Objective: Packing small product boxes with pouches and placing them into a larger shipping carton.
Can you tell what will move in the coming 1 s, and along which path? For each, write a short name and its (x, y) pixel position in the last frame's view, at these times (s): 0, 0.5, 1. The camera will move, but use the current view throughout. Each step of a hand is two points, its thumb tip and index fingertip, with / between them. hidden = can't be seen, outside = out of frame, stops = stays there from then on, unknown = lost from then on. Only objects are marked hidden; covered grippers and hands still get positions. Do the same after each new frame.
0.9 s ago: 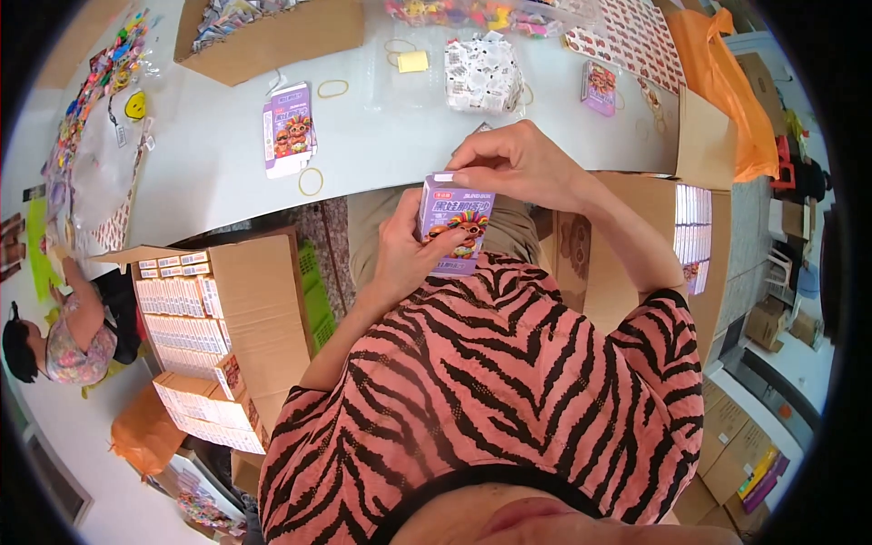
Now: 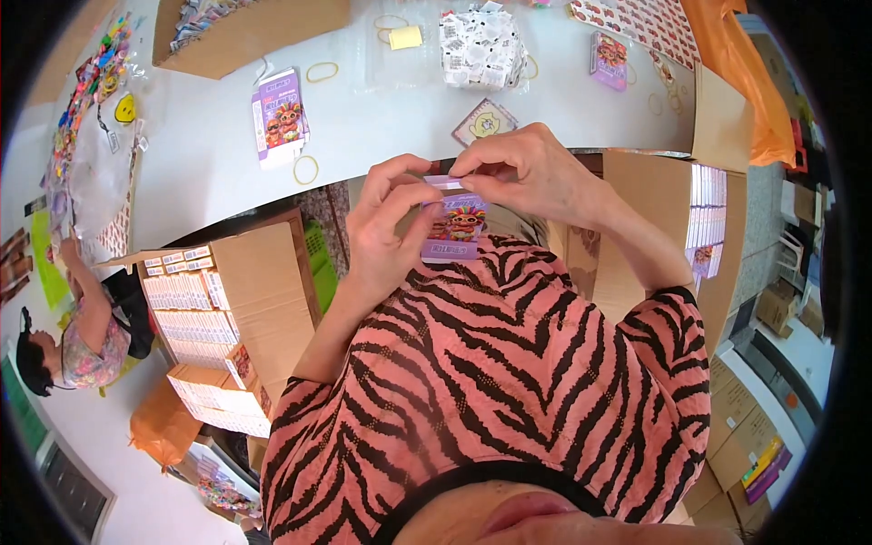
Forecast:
left hand: (436, 207)/(435, 193) (433, 202)/(424, 187) (421, 193)/(412, 174)
right hand: (473, 183)/(462, 176) (469, 188)/(451, 178) (470, 191)/(442, 166)

